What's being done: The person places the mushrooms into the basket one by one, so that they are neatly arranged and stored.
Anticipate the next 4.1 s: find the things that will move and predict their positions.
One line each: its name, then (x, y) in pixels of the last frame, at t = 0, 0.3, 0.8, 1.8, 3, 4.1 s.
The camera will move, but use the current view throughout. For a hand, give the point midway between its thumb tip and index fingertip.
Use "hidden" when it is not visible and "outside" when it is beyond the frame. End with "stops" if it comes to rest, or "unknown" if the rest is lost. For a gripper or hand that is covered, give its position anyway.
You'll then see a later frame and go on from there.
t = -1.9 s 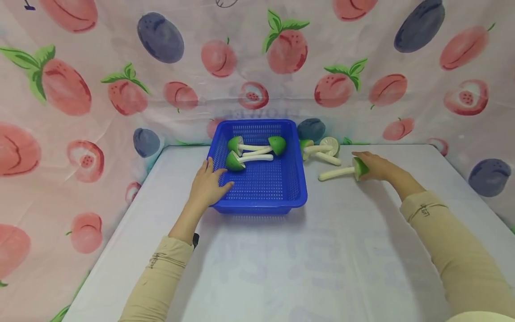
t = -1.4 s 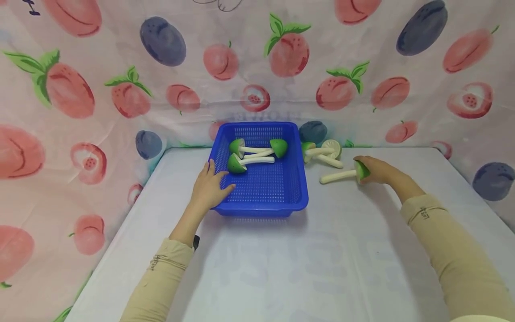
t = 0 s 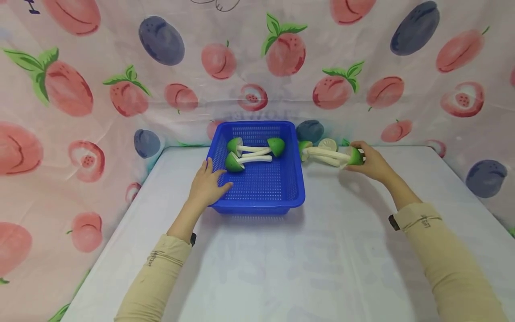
green-capped toy mushroom: (340, 157) (335, 151) (313, 147) (270, 152) (263, 160) (264, 161)
right hand: (349, 156) (344, 152) (323, 148) (278, 150) (272, 157) (270, 150)

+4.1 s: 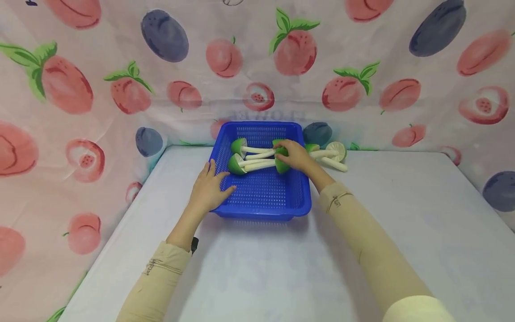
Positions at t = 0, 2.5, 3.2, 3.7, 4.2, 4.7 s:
green-capped toy mushroom: (331, 152) (331, 152) (330, 152) (333, 148) (336, 143) (328, 130)
right hand: (275, 152) (316, 154) (315, 151) unknown

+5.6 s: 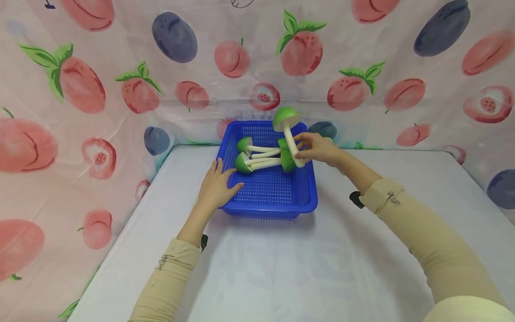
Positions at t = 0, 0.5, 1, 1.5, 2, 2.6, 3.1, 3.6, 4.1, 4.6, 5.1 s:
green-capped toy mushroom: (289, 132) (269, 146) (259, 170) (253, 175) (254, 178) stops
right hand: (293, 150) (281, 160) (273, 177) (270, 172) (272, 175) (269, 175) (268, 173) (273, 158) (310, 144) (326, 145) (318, 145)

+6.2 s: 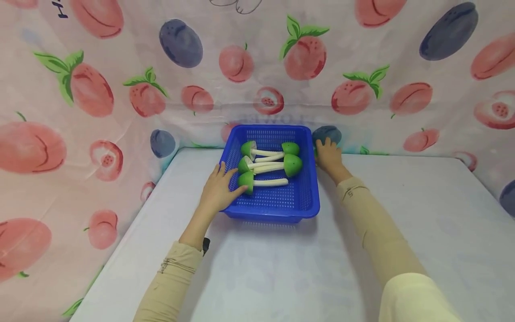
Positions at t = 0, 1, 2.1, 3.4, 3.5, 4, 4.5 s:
green-capped toy mushroom: (323, 154) (332, 153) (343, 153) (288, 169) (286, 171) (281, 176) (280, 179)
right hand: (317, 149) (324, 146) (346, 151) (297, 172) (294, 175) (291, 178) (288, 178)

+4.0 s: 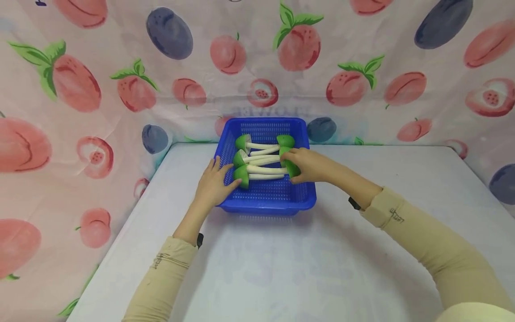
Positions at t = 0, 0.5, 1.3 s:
green-capped toy mushroom: (277, 170) (276, 173) (271, 182)

